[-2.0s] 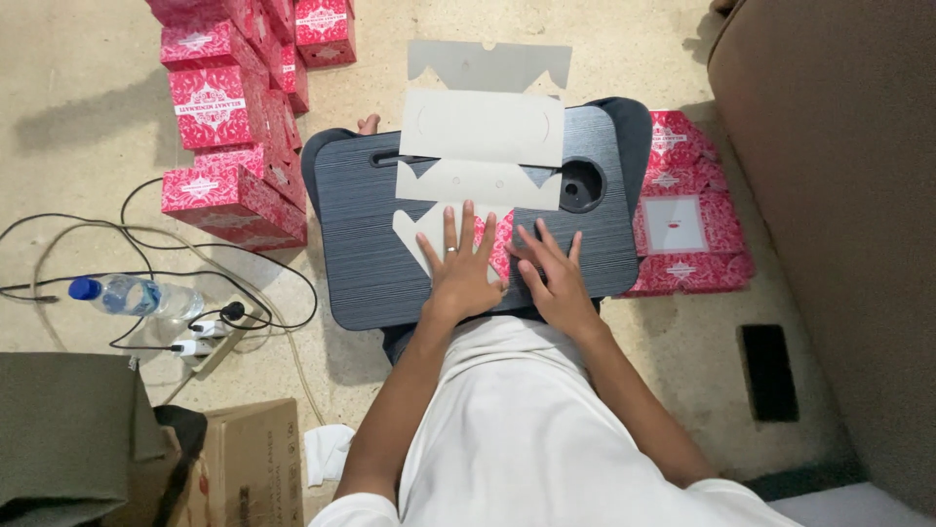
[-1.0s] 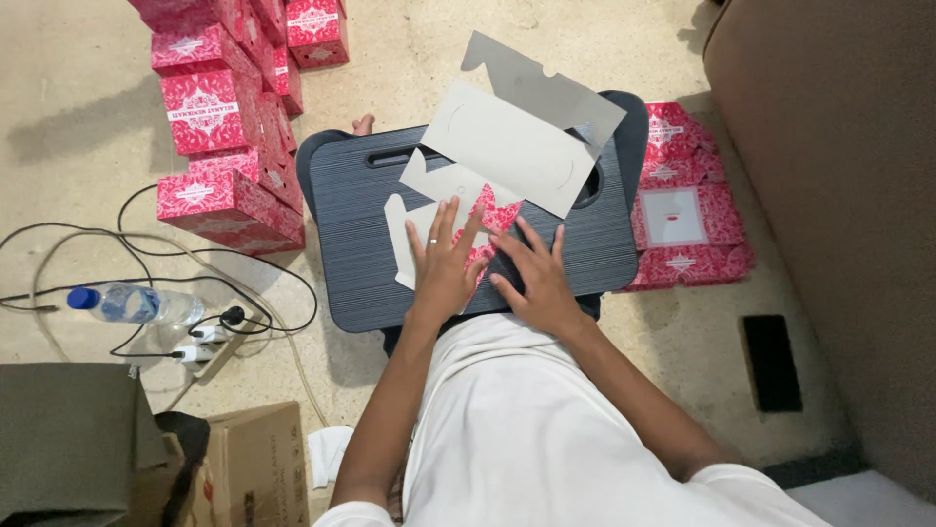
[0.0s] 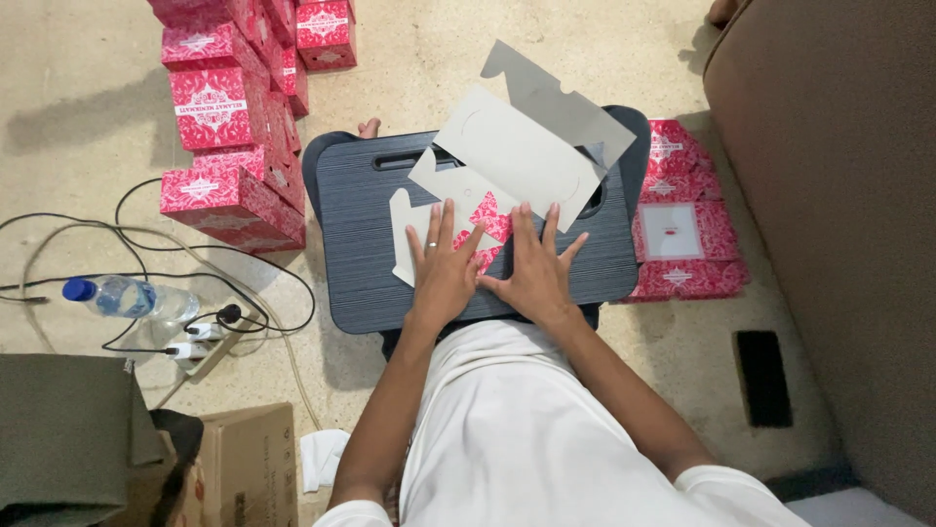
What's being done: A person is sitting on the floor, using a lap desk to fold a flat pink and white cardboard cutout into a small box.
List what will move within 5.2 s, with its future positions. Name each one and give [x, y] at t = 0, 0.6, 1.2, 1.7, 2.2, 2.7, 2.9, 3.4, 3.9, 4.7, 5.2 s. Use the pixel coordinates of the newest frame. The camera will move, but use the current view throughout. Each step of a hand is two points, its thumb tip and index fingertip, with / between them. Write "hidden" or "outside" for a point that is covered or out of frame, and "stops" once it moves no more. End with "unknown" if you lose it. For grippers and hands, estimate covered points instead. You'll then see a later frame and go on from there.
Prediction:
pink and white cardboard box cutout: [497, 176] [491, 201] [488, 197] [477, 194] [474, 196] [476, 198] [476, 197] [478, 194] [478, 198] [449, 220] [447, 219]
left hand: [486, 262]/[487, 225] [526, 279]/[509, 227] [524, 286]/[505, 226] [505, 254]/[506, 227] [502, 239]/[482, 190] [501, 242]/[509, 221] [502, 241]/[510, 222] [502, 239]/[510, 222] [497, 241]/[505, 225] [488, 257]/[468, 254] [487, 258]/[468, 253]
right hand: [477, 284]/[515, 210] [489, 316]/[490, 255] [504, 303]/[524, 247] [505, 283]/[520, 233] [492, 284]/[502, 235] [501, 269]/[511, 227] [513, 256]/[530, 216] [531, 235]/[563, 198] [528, 240]/[561, 200] [528, 265]/[528, 263] [540, 282]/[535, 265]

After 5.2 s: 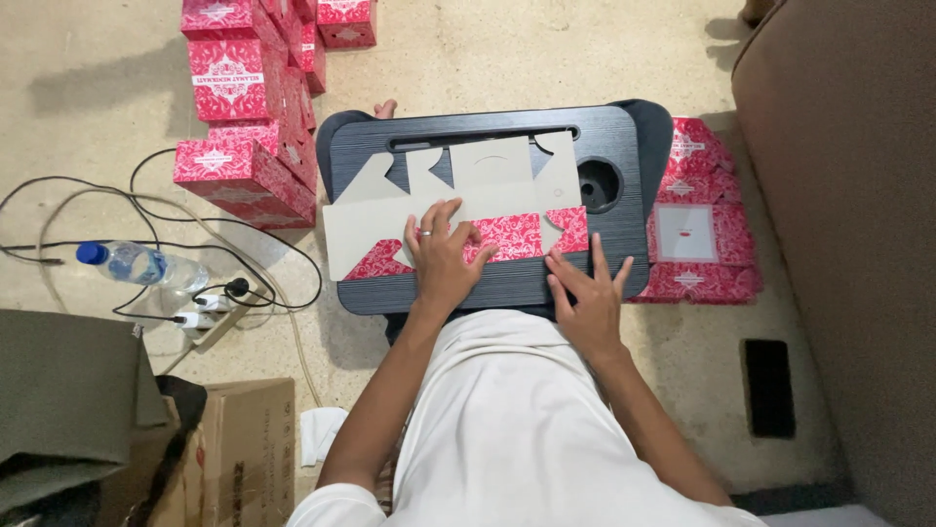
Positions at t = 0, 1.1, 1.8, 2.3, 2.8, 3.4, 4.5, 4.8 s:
pink and white cardboard box cutout: [458, 206] [459, 207] [532, 171] [554, 179] [596, 181] [592, 176] [567, 172] [558, 188]
left hand: [497, 248]/[477, 242] [496, 255]/[480, 245] [480, 250]/[496, 244] [475, 238]/[490, 248] [499, 255]/[511, 287] [508, 256]/[511, 280] [505, 249]/[508, 269] [500, 244]/[516, 272]
right hand: [548, 276]/[544, 259] [569, 255]/[581, 258] [679, 215]/[658, 217] [687, 185]/[661, 184] [516, 255]/[518, 256] [528, 253]/[531, 253] [544, 232]/[551, 240] [518, 254]/[524, 258]

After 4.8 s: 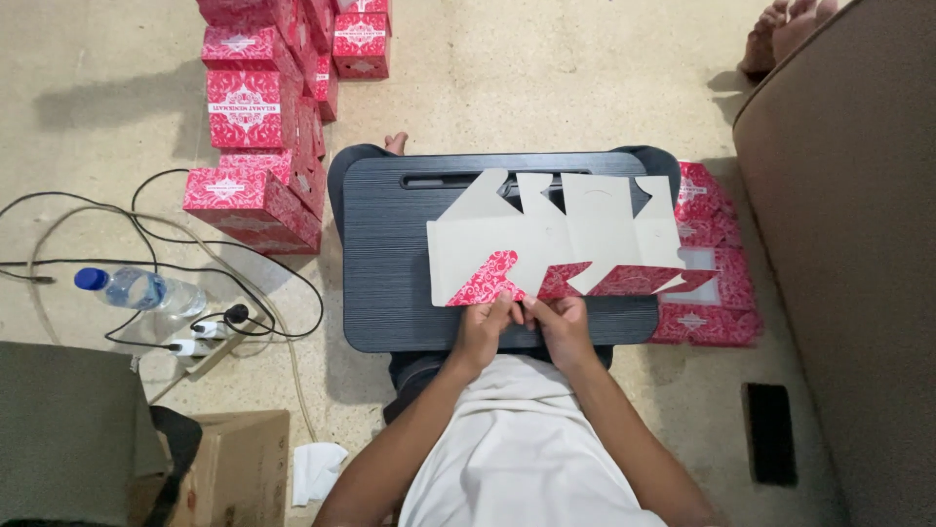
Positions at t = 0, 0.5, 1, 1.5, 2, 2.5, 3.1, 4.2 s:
pink and white cardboard box cutout: [570, 239] [567, 254] [568, 256] [541, 245] [533, 253] [522, 253] [515, 252] [478, 258]
left hand: [511, 292]/[527, 319] [512, 304]/[518, 324] [520, 312]/[520, 323] [488, 313]/[495, 320] [533, 315]/[529, 330] [520, 311]/[515, 336] [510, 304]/[503, 334] [500, 306]/[502, 330]
right hand: [528, 300]/[534, 305] [532, 305]/[541, 321] [529, 312]/[538, 329] [534, 314]/[546, 328] [525, 324]/[530, 342] [540, 313]/[540, 335] [577, 296]/[572, 323] [555, 308]/[551, 338]

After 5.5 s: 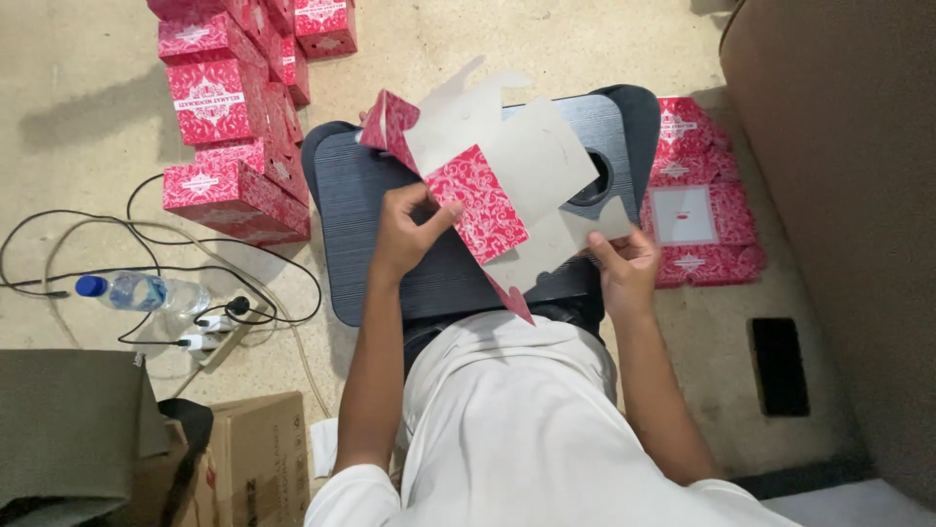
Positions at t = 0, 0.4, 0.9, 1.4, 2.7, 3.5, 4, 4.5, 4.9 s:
left hand: [459, 208]/[446, 219] [451, 227]/[440, 192] [482, 245]/[469, 210] [495, 256]/[478, 211] [488, 272]/[482, 224] stops
right hand: [587, 234]/[597, 222] [526, 264]/[527, 256] [503, 283]/[499, 267] [520, 286]/[512, 278] [541, 262]/[557, 227] [515, 279]/[513, 237] [534, 221]/[535, 182] [534, 225]/[527, 188] [515, 323]/[492, 284]

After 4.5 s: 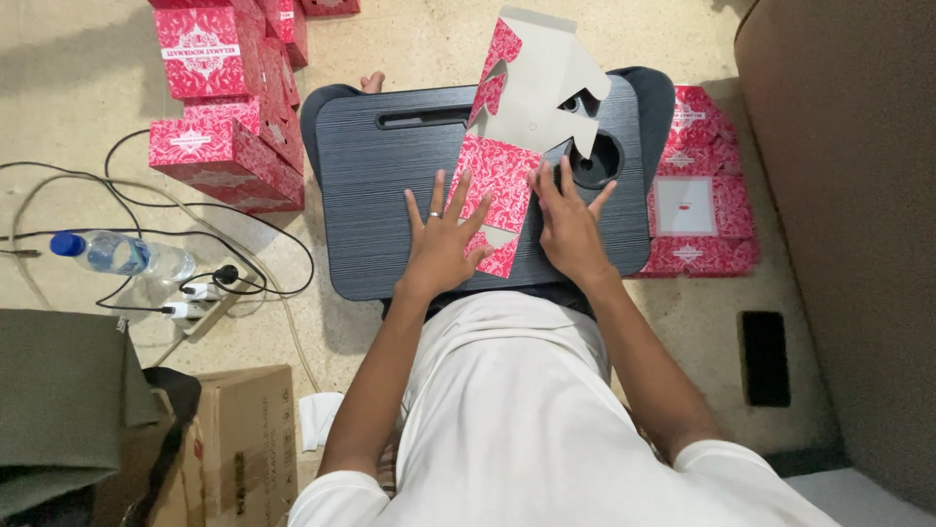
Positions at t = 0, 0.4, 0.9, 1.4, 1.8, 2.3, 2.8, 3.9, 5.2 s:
pink and white cardboard box cutout: [509, 145] [509, 146] [506, 163] [470, 186] [462, 188] [466, 192] [480, 196] [472, 202] [472, 201]
left hand: [492, 250]/[492, 198] [490, 249]/[490, 197] [450, 256]/[462, 214] [496, 238]/[494, 198] [484, 237]/[480, 187] [488, 243]/[472, 194] [493, 227]/[481, 208] [491, 237]/[503, 201] [491, 240]/[506, 207]
right hand: [544, 204]/[541, 166] [520, 303]/[499, 262] [491, 288]/[476, 269] [486, 329]/[474, 302] [491, 329]/[475, 296] [498, 286]/[501, 242] [491, 250]/[494, 204] [492, 278]/[513, 212] [525, 282]/[513, 201]

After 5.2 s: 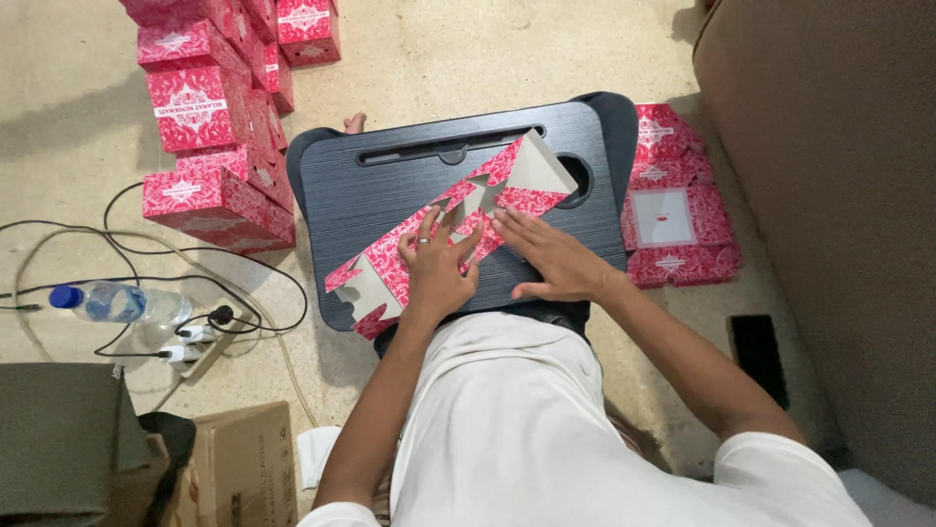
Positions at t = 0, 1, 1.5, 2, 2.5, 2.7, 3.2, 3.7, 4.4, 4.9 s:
pink and white cardboard box cutout: [450, 228] [440, 221] [435, 214] [422, 218] [416, 218] stops
left hand: [472, 264]/[484, 231] [458, 266]/[478, 237] [485, 257]/[457, 218] [481, 261]/[444, 241] [470, 263]/[479, 223] [470, 263]/[484, 234] [484, 262]/[485, 229] [487, 263]/[485, 232] [485, 271]/[479, 236] [490, 271]/[480, 236]
right hand: [507, 303]/[490, 225] [501, 281]/[517, 222] [467, 344]/[461, 280] [501, 271]/[506, 224] [489, 285]/[489, 243] [490, 286]/[489, 248] [490, 286]/[488, 252] [507, 297]/[525, 244] [536, 279]/[541, 243] [508, 277]/[525, 239]

